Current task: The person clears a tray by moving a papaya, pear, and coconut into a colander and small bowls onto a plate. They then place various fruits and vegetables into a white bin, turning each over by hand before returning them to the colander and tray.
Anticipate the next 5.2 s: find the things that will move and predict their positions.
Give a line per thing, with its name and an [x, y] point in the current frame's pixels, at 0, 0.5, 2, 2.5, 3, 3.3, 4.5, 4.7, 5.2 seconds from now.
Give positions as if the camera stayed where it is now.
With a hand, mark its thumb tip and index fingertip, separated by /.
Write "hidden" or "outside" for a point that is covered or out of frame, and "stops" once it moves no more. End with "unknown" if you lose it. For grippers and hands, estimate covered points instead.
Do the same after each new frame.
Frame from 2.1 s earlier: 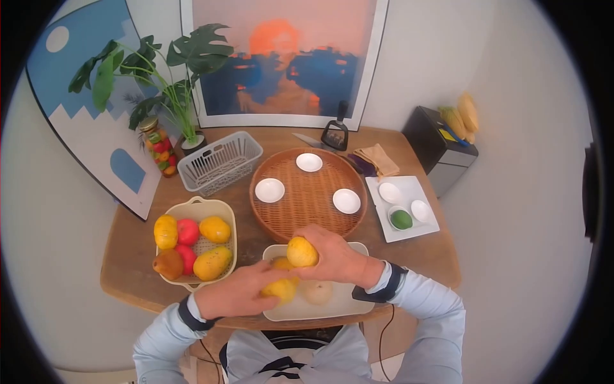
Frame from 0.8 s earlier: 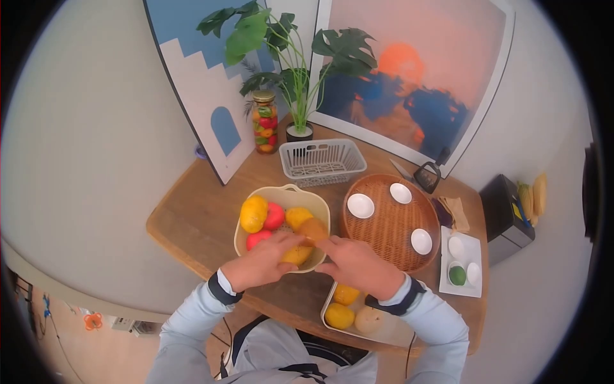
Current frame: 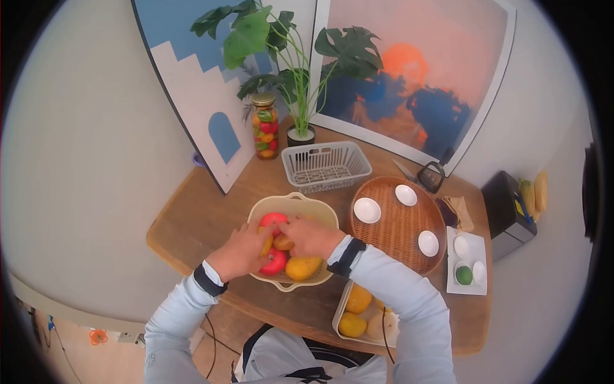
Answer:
glossy orange-yellow mango: [266, 242] [320, 287] hidden hidden [382, 325] stops
brown pear: [284, 241] [372, 274] [410, 304] stops
red apple: [274, 222] [274, 222] [266, 224] [270, 206] [335, 226] [384, 254] [480, 270] stops
red apple: [272, 262] [272, 262] [272, 262] [272, 262] [272, 262] [272, 262] [281, 263] [275, 259] [292, 234]
left hand: [270, 259]/[274, 227] [321, 307]/[331, 264] [275, 258]/[269, 229] [270, 227]/[265, 210] [342, 239]/[344, 217] [420, 277]/[418, 249] [293, 258]/[288, 242] [280, 272]/[279, 249] [300, 253]/[297, 222]
right hand: [294, 252]/[282, 232] [373, 289]/[380, 265] [273, 229]/[275, 220] [273, 225]/[279, 200] [352, 265]/[361, 208] [407, 291]/[430, 247] [483, 278]/[494, 277] [485, 293]/[489, 291] [478, 301]/[483, 295]

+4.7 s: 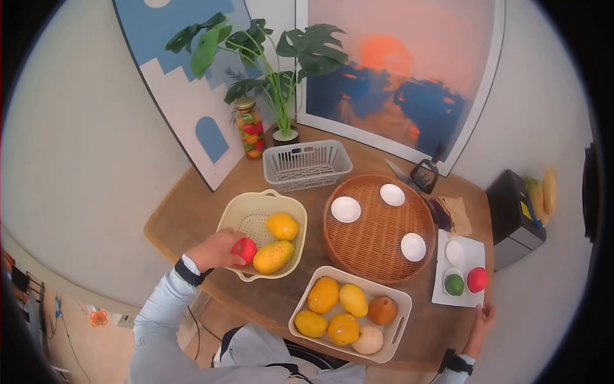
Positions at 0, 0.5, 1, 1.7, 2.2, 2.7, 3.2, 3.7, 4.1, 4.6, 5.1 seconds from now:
red apple: [243, 251] [254, 227] [403, 276] [465, 246] [460, 248] stops
left hand: [242, 262]/[246, 241] [257, 244]/[258, 215] [402, 249]/[421, 265] [455, 270]/[450, 269] [434, 272]/[427, 270] [343, 298]/[352, 282] [318, 310]/[329, 303] stops
right hand: [478, 306]/[484, 304] [465, 315]/[472, 309] [395, 305]/[428, 263] [456, 251]/[475, 242] [455, 253]/[471, 250] [409, 313]/[420, 298] [383, 333]/[385, 326] [385, 333]/[386, 327] [391, 326]/[397, 307] [382, 327]/[383, 309] [377, 319]/[377, 308]

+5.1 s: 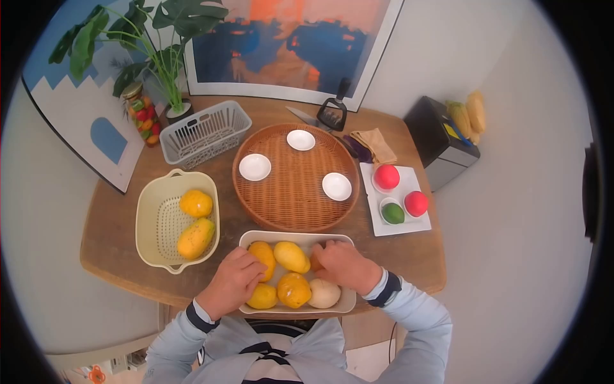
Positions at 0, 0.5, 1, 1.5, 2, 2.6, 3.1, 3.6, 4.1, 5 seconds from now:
speckled yellow papaya: [196, 239] [196, 239] [196, 239] [196, 239] [196, 238] [291, 216] [306, 142] [304, 133] stops
left hand: [260, 277]/[265, 271] [266, 285]/[262, 277] [257, 274]/[258, 259] [234, 268]/[233, 253] [203, 249]/[199, 235] [279, 237]/[293, 198] [302, 157]/[298, 131] [298, 139]/[287, 123] [259, 144]/[252, 139] [253, 279]/[254, 263]
right hand: [323, 270]/[318, 258] [321, 271]/[324, 251] [320, 287]/[318, 265] [310, 299]/[294, 282] [313, 294]/[305, 276] [296, 232]/[299, 199] [310, 151]/[314, 135] [309, 144]/[316, 123] [311, 156]/[317, 143] [334, 284]/[335, 268]

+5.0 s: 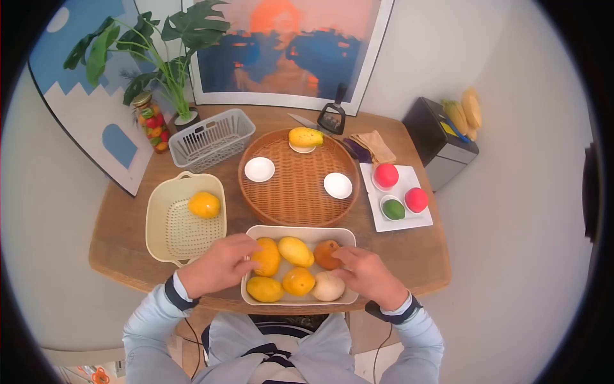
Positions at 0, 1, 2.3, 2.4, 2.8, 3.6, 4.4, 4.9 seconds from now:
brown pear: [328, 254] [326, 257] [340, 245] [338, 242] [342, 193] [339, 181] stops
pale cream round pear: [328, 286] [328, 286] [328, 286] [328, 286] [328, 286] [328, 286] [323, 287] [316, 245]
left hand: [257, 267]/[259, 252] [306, 272]/[307, 252] [339, 258]/[342, 241] [341, 257]/[342, 240] [341, 205]/[343, 195] [329, 206]/[325, 195] [278, 256]/[283, 237] [293, 263]/[301, 242]
right hand: [337, 274]/[336, 257] [325, 266]/[327, 247] [344, 259]/[352, 232] [343, 253]/[352, 225] [344, 205]/[348, 182] [366, 222]/[368, 211] [327, 299]/[318, 275] [317, 269]/[309, 222]

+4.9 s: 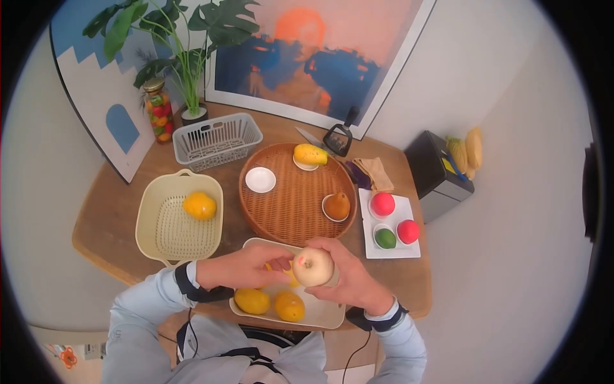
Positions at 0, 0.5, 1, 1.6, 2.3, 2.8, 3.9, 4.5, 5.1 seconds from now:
glossy orange-yellow mango: [289, 306] [289, 306] [289, 306] [289, 306] [289, 306] [309, 297] [308, 311] stops
pale cream round pear: [313, 267] [293, 235] [269, 172] [266, 174] stops
left hand: [289, 282]/[297, 263] [290, 206]/[311, 221] [268, 192]/[266, 161] [265, 190]/[261, 169] [252, 207]/[253, 184] [250, 294]/[259, 278] [243, 299]/[259, 285] [243, 296]/[261, 283] [265, 296]/[285, 279]
right hand: [310, 291]/[310, 245] [296, 251]/[302, 211] [267, 186]/[271, 163] [266, 188]/[267, 169] [292, 217]/[294, 202] [313, 301]/[308, 283] [306, 295]/[306, 282] [312, 303]/[314, 289] [327, 301]/[325, 282]

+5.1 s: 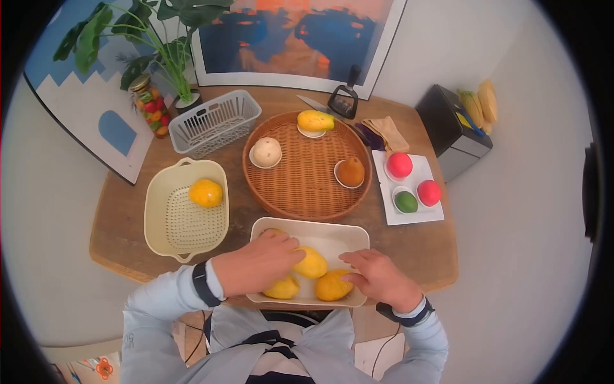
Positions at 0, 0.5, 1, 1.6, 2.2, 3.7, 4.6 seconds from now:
light yellow mango: [310, 262] [304, 247] [297, 227] [172, 150] [177, 140] [198, 135] [198, 135]
golden yellow mango: [281, 287] [281, 287] [281, 287] [281, 287] [281, 287] [276, 281] [293, 264]
left hand: [280, 279]/[300, 258] [303, 276]/[320, 263] [301, 216]/[317, 220] [176, 150]/[179, 135] [183, 143]/[178, 129] [262, 295]/[271, 275] [292, 288]/[298, 256]
right hand: [347, 279]/[343, 258] [345, 280]/[338, 265] [338, 282]/[335, 263] [309, 296]/[302, 275] [309, 296]/[302, 274] [276, 300]/[279, 279] [291, 259]/[299, 273]

